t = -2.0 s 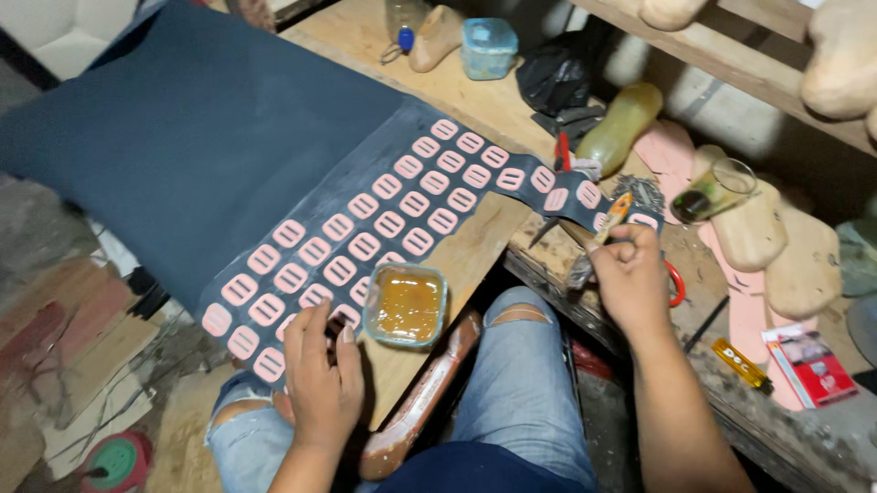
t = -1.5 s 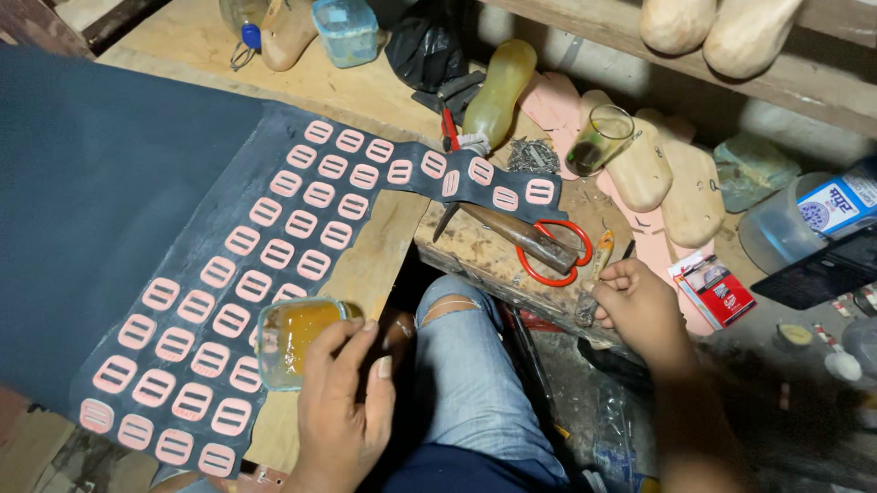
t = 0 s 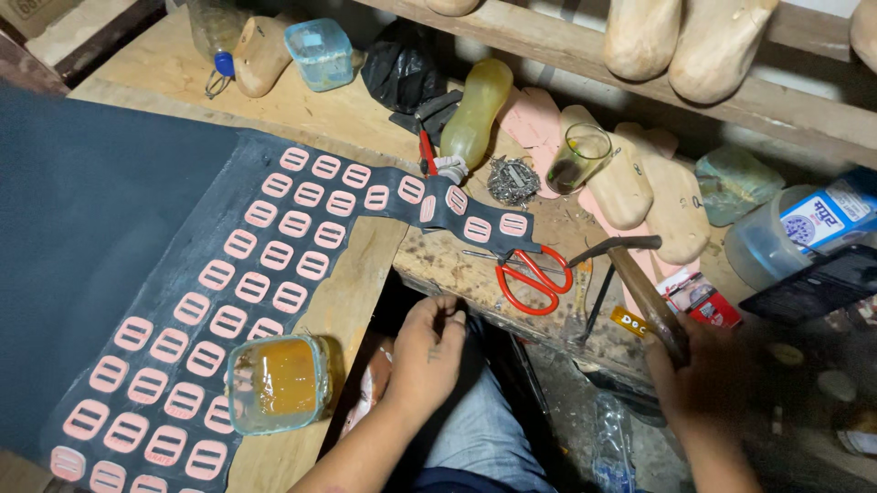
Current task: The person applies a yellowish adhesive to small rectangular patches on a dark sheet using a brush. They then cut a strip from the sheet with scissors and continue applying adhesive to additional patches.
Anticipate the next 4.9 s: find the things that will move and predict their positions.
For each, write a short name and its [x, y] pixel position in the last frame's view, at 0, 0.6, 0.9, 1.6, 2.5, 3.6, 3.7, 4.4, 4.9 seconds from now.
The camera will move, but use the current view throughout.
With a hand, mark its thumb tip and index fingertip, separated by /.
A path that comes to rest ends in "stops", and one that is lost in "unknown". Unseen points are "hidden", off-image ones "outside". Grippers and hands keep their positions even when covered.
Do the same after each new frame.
wooden-handled hammer: [641, 290] [591, 259] stops
large red-handled scissors: [521, 274] [523, 272] [546, 291] [554, 253] [431, 136] [423, 137] [423, 136] [417, 138] [415, 143]
dark strip with pink patches: [452, 208] [452, 208] [452, 208] [467, 214] [470, 214] [452, 214] [448, 213] [445, 214] [439, 215]
left hand: [458, 313]/[452, 300] [446, 290]/[435, 274] [419, 223]/[425, 227] [393, 197]/[395, 203] [407, 207]/[419, 206] [398, 212]/[411, 205] stops
right hand: [649, 342]/[673, 316] [552, 291]/[555, 266] [591, 307]/[581, 316] [582, 288]/[568, 250] [447, 150]/[473, 109] [452, 137]/[460, 122] [450, 136]/[459, 119] [445, 141]/[449, 129] [439, 140]/[439, 131]

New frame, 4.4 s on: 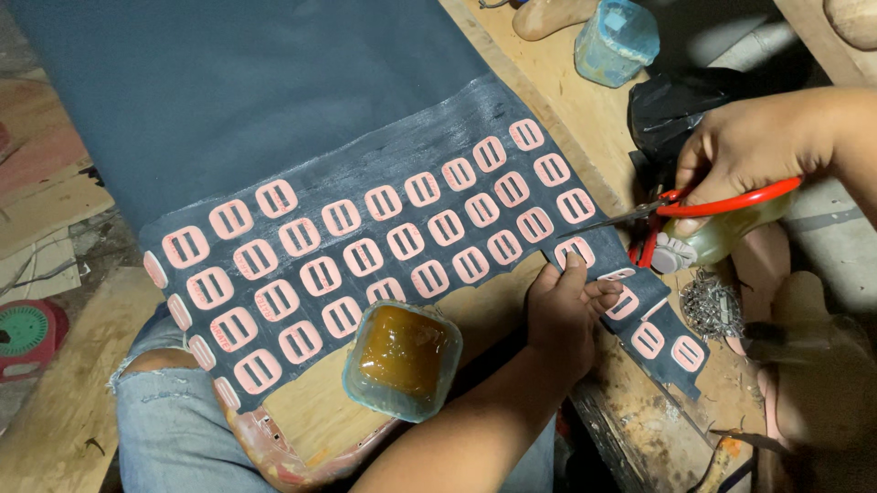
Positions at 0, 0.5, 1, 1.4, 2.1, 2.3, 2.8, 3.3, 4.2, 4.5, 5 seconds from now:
large red-handled scissors: [666, 208] [657, 210] [647, 215] [638, 217] [682, 238] [656, 252] [667, 254] [681, 257] stops
dark strip with pink patches: [637, 307] [633, 305] [631, 306] [630, 306] [643, 294] [631, 278] [664, 246] [418, 211] [410, 215] stops
left hand: [574, 255]/[592, 252] [576, 258]/[597, 258] [577, 261]/[597, 263] [579, 261]/[598, 263] [623, 260]/[631, 266] [623, 253]/[627, 245] [718, 209]/[723, 185] [316, 212]/[293, 197] [366, 272]/[365, 218] [367, 271]/[377, 218] [366, 273]/[381, 227]
right hand: [686, 229]/[692, 215] [679, 222]/[678, 208] [664, 229]/[668, 216] [654, 231]/[671, 214] [678, 258]/[718, 245] [650, 276]/[685, 265] [712, 250]/[676, 222] [504, 203]/[515, 164] [436, 217]/[456, 155] [439, 234]/[436, 190] [425, 249]/[422, 226]

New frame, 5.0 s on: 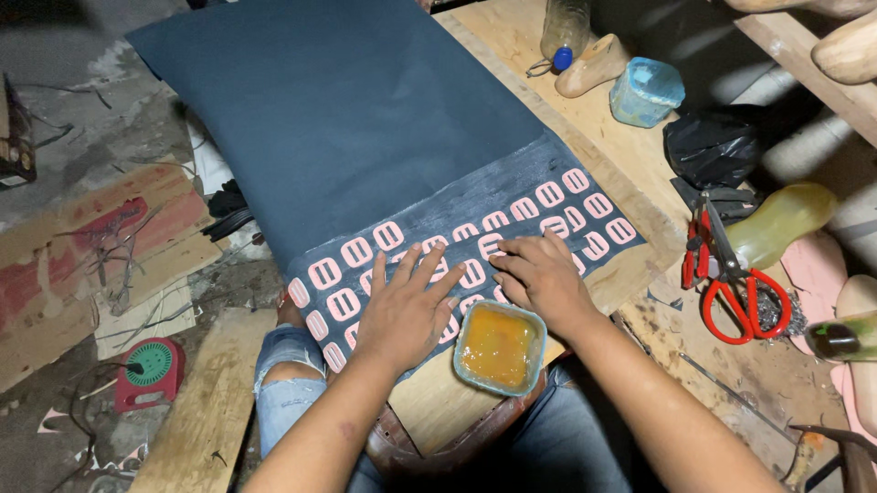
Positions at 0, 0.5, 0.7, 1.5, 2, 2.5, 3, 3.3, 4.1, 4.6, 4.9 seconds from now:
orange-handled glue brush: [797, 475] [797, 475] [797, 475] [782, 441] [706, 395] [597, 375] [631, 321] [637, 281] [464, 266] [459, 259] [431, 268]
square tub of yellow glue: [500, 348] [500, 348] [500, 348] [506, 355] [532, 354] [553, 350] [507, 205] [465, 177] stops
dark strip with pink patches: [485, 256] [499, 262] [503, 265] [483, 255] stops
left hand: [451, 303]/[461, 265] [446, 301]/[440, 265] [440, 301]/[437, 261] [476, 403]/[459, 293] [510, 389]/[495, 291] [523, 383]/[520, 289] [512, 251]/[457, 168] [480, 214]/[419, 145] [410, 299]/[406, 286] [403, 296]/[407, 286] [402, 298]/[397, 284]
right hand: [497, 283]/[494, 263] [598, 342]/[600, 329] [721, 394]/[730, 388] [783, 437]/[770, 417] [670, 392]/[675, 382] [567, 374]/[573, 352] [633, 311]/[623, 296] [659, 274]/[637, 267] [467, 264]/[466, 268] [463, 260]/[464, 263] [439, 271]/[447, 263]

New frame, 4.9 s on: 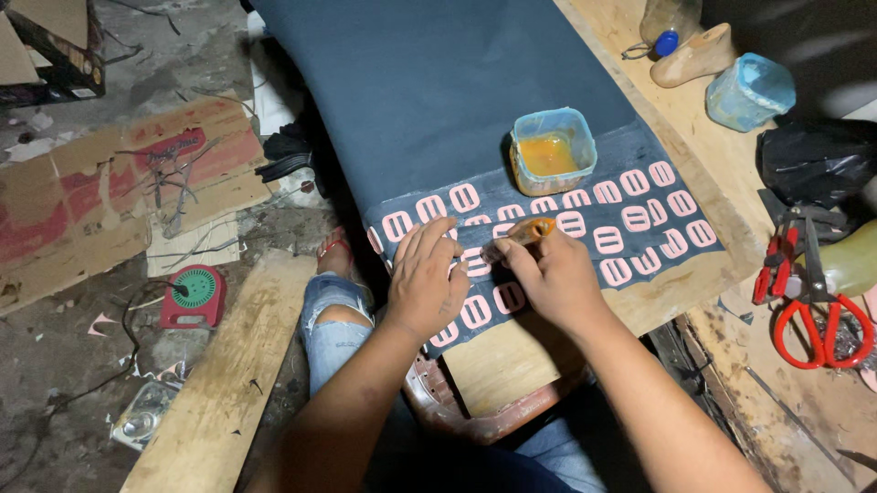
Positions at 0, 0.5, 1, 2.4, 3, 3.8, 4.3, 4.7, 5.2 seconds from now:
orange-handled glue brush: [518, 238] [500, 243] [509, 257] [593, 152] [494, 218] [497, 234] [516, 216] [483, 210] [471, 211]
left hand: [460, 267]/[458, 253] [457, 269]/[452, 245] [457, 270]/[450, 244] [456, 273]/[453, 239] [457, 273]/[451, 237] [456, 275]/[451, 238] [456, 274]/[451, 239] [457, 277]/[449, 234] [451, 270]/[447, 229]
right hand: [504, 246]/[512, 240] [495, 257]/[494, 241] [506, 265]/[500, 255] [579, 155]/[579, 160] [476, 238]/[498, 226] [480, 255]/[502, 242] [501, 223]/[505, 219] [470, 223]/[488, 206] [455, 226]/[478, 213]

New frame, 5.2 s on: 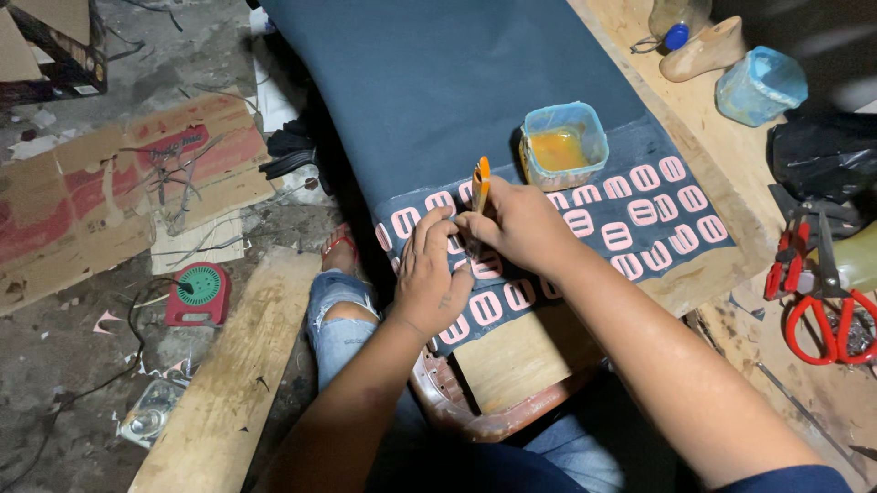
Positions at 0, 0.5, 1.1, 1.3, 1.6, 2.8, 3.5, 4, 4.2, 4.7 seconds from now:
orange-handled glue brush: [478, 205] [530, 224] [558, 269] [559, 297] [571, 304] [573, 337] [554, 297] [534, 321] [534, 321] [567, 278]
dark strip with pink patches: [586, 227] [597, 227] [588, 242] [593, 245] [598, 243] [591, 229] [563, 228] stops
left hand: [458, 265]/[453, 223] [469, 216]/[470, 212] [487, 241]/[487, 248] [495, 236]/[492, 245] [517, 238]/[512, 254] [500, 227]/[498, 245] [467, 246]/[462, 246] [485, 243]/[486, 247] [492, 248]/[494, 254] [489, 259]/[492, 257]
right hand: [462, 220]/[484, 207] [514, 232]/[522, 230] [537, 271]/[546, 262] [531, 298]/[546, 289] [547, 302]/[564, 289] [554, 340]/[561, 320] [533, 303]/[538, 287] [519, 319]/[527, 304] [515, 319]/[523, 304] [544, 278]/[553, 269]

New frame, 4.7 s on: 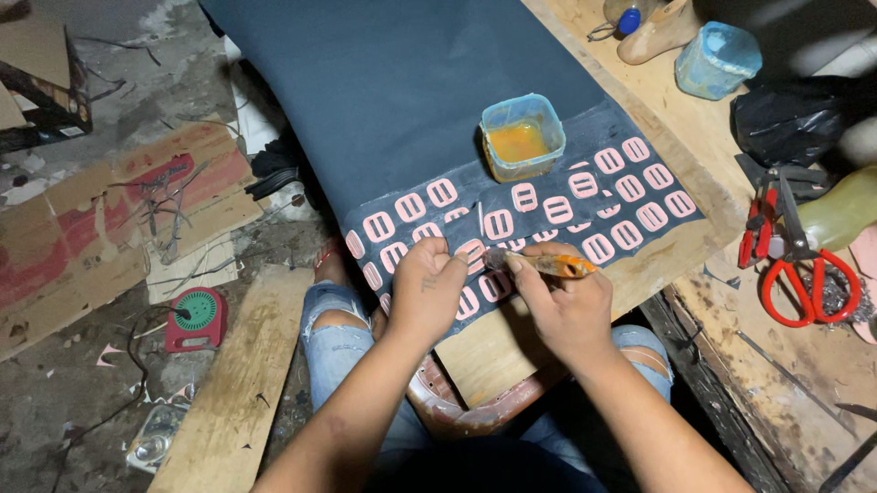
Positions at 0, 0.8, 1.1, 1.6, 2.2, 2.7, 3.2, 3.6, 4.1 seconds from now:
orange-handled glue brush: [540, 264] [532, 275] [515, 291] [515, 227] [491, 220] [496, 221] [533, 121] [528, 182] [482, 183]
dark strip with pink patches: [521, 215] [524, 215] [522, 215] [504, 214] [509, 218] [506, 210] [506, 223] [502, 232] [498, 233]
left hand: [465, 254]/[469, 252] [461, 262]/[468, 258] [462, 265]/[464, 259] [416, 248]/[404, 235] [413, 240]/[417, 229] [408, 235]/[417, 225] [422, 257]/[420, 241] [424, 266]/[421, 252] [423, 267]/[420, 253]
right hand: [517, 266]/[526, 257] [510, 277]/[514, 266] [494, 293]/[501, 277] [499, 232]/[508, 223] [473, 227]/[488, 229] [483, 223]/[494, 219] [522, 120]/[535, 108] [517, 185]/[524, 181] [472, 197]/[483, 193]

